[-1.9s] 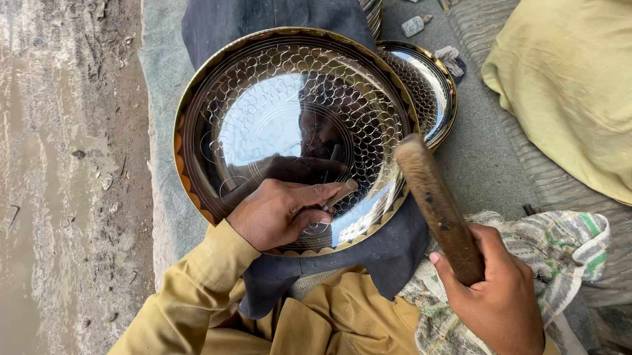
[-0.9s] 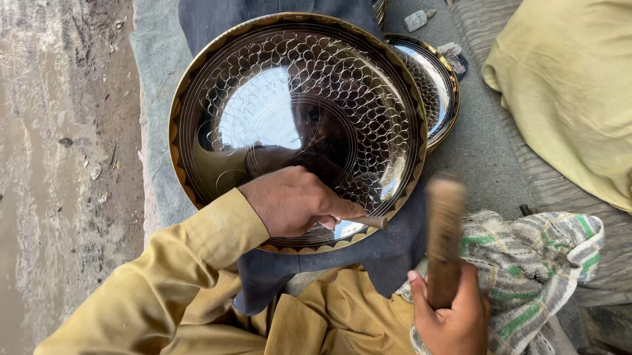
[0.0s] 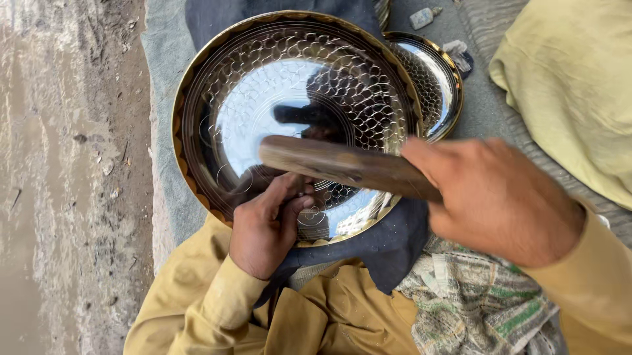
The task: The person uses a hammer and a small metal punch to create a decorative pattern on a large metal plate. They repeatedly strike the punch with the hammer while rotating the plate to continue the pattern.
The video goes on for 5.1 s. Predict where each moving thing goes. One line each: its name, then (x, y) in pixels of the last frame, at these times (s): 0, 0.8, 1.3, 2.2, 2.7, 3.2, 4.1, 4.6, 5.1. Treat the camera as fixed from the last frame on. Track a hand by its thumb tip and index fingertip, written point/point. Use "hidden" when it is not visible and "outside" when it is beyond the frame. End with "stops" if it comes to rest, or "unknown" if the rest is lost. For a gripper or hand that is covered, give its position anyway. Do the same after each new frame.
large engraved metal plate: (297, 128) (291, 143) (293, 136) stops
wooden hammering stick: (365, 170) (432, 122) (443, 139) (436, 226) (490, 189) (372, 153) (467, 238) (482, 197) (375, 156)
small metal punch: (299, 187) (237, 200) (332, 168) (370, 191) (352, 177) (314, 177) (359, 197) (354, 182) (305, 175)
left hand: (298, 201)/(302, 173) (265, 223)/(248, 187) (332, 190)/(335, 153) (332, 199)/(372, 184) (329, 195)/(352, 167) (317, 189)/(316, 162) (329, 207)/(359, 185) (318, 193)/(352, 173) (313, 186)/(306, 162)
right hand: (419, 186)/(416, 178) (407, 191)/(421, 172) (461, 188)/(486, 148) (436, 264)/(454, 241) (462, 229)/(490, 216) (447, 173)/(444, 164) (431, 258)/(453, 247) (451, 235)/(473, 220) (444, 183)/(439, 160)

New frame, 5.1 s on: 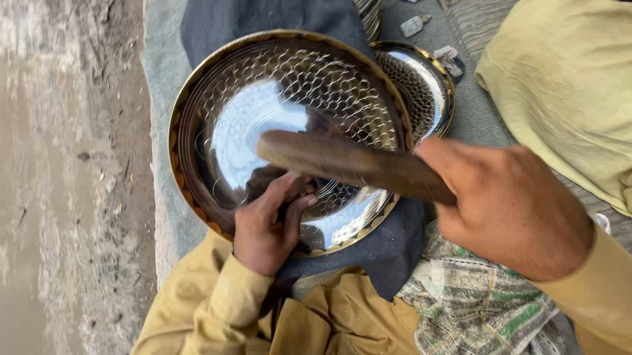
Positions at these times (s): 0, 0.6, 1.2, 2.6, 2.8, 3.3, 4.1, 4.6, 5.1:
wooden hammering stick: (367, 168) (373, 179) (423, 218) (364, 176) (402, 184) (432, 218) (336, 178) (381, 166) (331, 145)
small metal punch: (299, 187) (285, 202) (329, 185) (289, 200) (317, 191) (313, 187) (272, 204) (255, 214) (262, 200)
left hand: (308, 198)/(300, 175) (307, 196)/(299, 186) (320, 207)/(336, 172) (302, 208)/(294, 197) (312, 210)/(312, 184) (312, 211)/(320, 175) (289, 208)/(274, 197) (281, 208)/(260, 212) (288, 209)/(267, 197)
right hand: (437, 193)/(430, 170) (451, 194)/(431, 160) (425, 262)/(441, 248) (445, 194)/(417, 166) (441, 229)/(443, 199) (424, 257)/(447, 239) (401, 193)/(378, 160) (338, 175)/(334, 158) (411, 181)/(390, 135)

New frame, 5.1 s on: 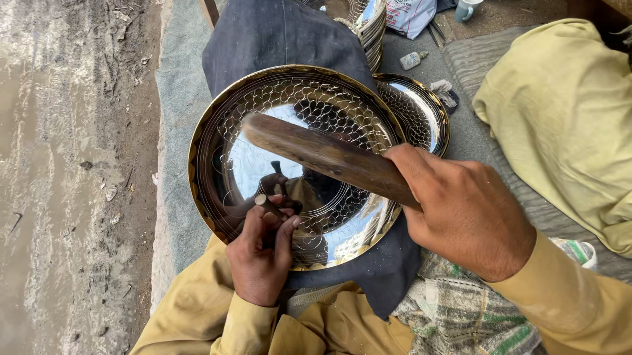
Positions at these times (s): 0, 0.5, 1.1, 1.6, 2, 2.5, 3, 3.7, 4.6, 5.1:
wooden hammering stick: (341, 163) (369, 191) (406, 230) (413, 265) (375, 216) (306, 168) (317, 167) (378, 216) (405, 219) (395, 186)
small metal punch: (273, 209) (292, 205) (331, 217) (318, 203) (304, 212) (276, 206) (261, 219) (308, 211) (274, 207) (275, 212)
left hand: (295, 220)/(277, 207) (303, 224)/(294, 198) (318, 235)/(328, 208) (318, 227)/(325, 196) (305, 225)/(311, 202) (296, 219)/(277, 204) (291, 220)/(273, 220) (313, 225)/(314, 206) (293, 224)/(277, 204) (294, 223)/(276, 205)
right hand: (412, 199)/(394, 157) (433, 220)/(425, 194) (413, 273)/(429, 254) (395, 301)/(419, 294) (425, 254)/(420, 223) (377, 189)/(358, 158) (356, 173)/(343, 151) (437, 255)/(430, 227) (408, 271)/(426, 256) (397, 192)/(376, 167)

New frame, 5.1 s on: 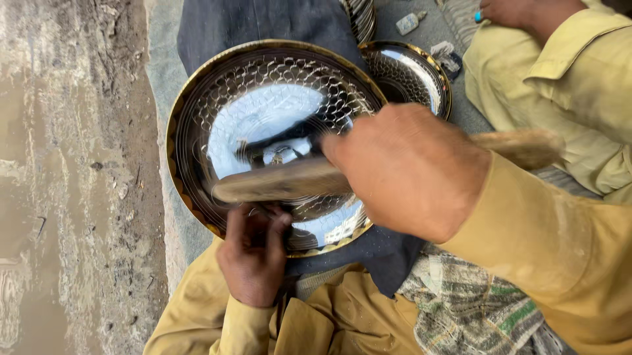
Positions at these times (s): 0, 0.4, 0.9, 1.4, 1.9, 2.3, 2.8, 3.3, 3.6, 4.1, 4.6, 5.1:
wooden hammering stick: (375, 170) (334, 156) (356, 173) (432, 268) (446, 258) (431, 239) (414, 267) (393, 212) (357, 165) (378, 182) (415, 250) (435, 246)
small metal punch: (262, 210) (265, 208) (295, 197) (348, 240) (351, 237) (334, 210) (352, 240) (321, 204) (276, 211) (295, 209) (345, 221) (356, 226)
left hand: (283, 219)/(263, 203) (290, 224)/(267, 209) (303, 228)/(293, 196) (319, 250)/(352, 229) (323, 251)/(356, 231) (324, 235)/(339, 197) (329, 253)/(357, 234) (314, 230)/(316, 199) (302, 225)/(279, 213) (311, 224)/(295, 199) (331, 241)/(347, 212) (322, 238)/(349, 219)
right hand: (378, 176)/(355, 152) (375, 167)/(340, 125) (418, 205)/(401, 175) (415, 294)/(437, 270) (422, 291)/(447, 276) (418, 291)/(437, 262) (417, 312)/(425, 281) (436, 255)/(431, 224) (412, 199)/(401, 158) (449, 193)/(413, 167) (425, 292)/(433, 269) (428, 281)/(445, 261)

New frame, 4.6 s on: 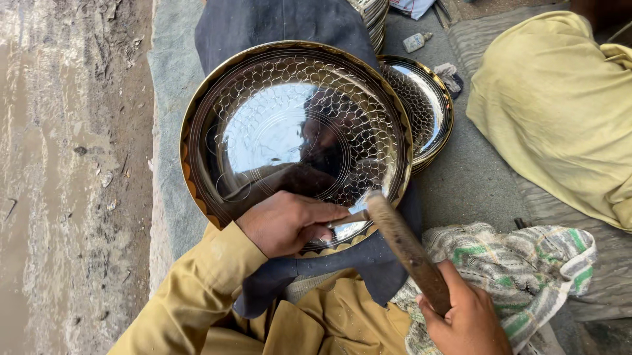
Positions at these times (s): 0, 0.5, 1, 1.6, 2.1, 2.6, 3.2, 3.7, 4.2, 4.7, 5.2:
wooden hammering stick: (410, 254) (430, 253) (364, 186) (358, 156) (367, 183) (435, 226) (417, 238) (370, 181) (359, 144) (406, 183) (416, 252)
small metal punch: (348, 219) (356, 225) (298, 199) (272, 203) (307, 199) (342, 208) (352, 207) (289, 201) (273, 201) (322, 191) (356, 218)
left hand: (331, 237)/(350, 210) (321, 233)/(350, 217) (304, 215)/(298, 189) (300, 212)/(277, 210) (316, 217)/(311, 191) (333, 231)/(359, 198) (323, 225)/(352, 202) (304, 213)/(291, 195) (303, 209)/(283, 207) (321, 219)/(330, 181) (314, 220)/(358, 209)
right hand: (415, 297)/(425, 275) (419, 286)/(438, 268) (432, 212)/(406, 178) (380, 162)/(362, 137) (442, 209)/(422, 184) (432, 274)/(451, 246) (432, 278)/(441, 258) (430, 201)/(402, 170) (386, 151)/(366, 123) (437, 233)/(445, 200) (427, 288)/(436, 262)

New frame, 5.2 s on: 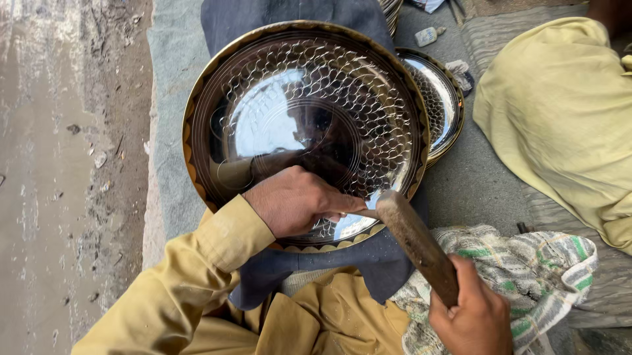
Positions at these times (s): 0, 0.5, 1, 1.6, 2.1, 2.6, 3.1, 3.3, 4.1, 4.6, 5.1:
large engraved metal plate: (306, 136) (306, 136) (306, 136) (306, 136) (306, 136) (306, 136) (306, 136) (306, 136) (306, 136) (287, 134) (301, 153)
wooden hammering stick: (420, 248) (405, 161) (390, 154) (439, 136) (454, 199) (404, 166) (396, 127) (402, 116) (444, 136) (390, 136) (436, 91)
small metal punch: (363, 212) (327, 187) (283, 199) (275, 192) (333, 183) (295, 182) (265, 189) (264, 185) (283, 190) (193, 201) (242, 208)
left hand: (319, 212)/(366, 203) (314, 205)/(326, 174) (302, 197)/(285, 189) (299, 190)/(284, 180) (322, 199)/(336, 170) (306, 191)/(296, 173) (298, 191)/(280, 185) (299, 187)/(280, 182) (306, 184)/(291, 169) (236, 201)/(195, 175) (268, 230)/(248, 198)
right hand: (429, 285)/(439, 260) (438, 220)/(436, 190) (395, 170)/(374, 145) (378, 140)/(372, 108) (463, 220)/(483, 196) (430, 182)/(417, 154) (340, 145)/(349, 125) (353, 117)/(351, 73) (389, 153)/(390, 128) (405, 184)/(422, 155) (409, 150)/(439, 144)

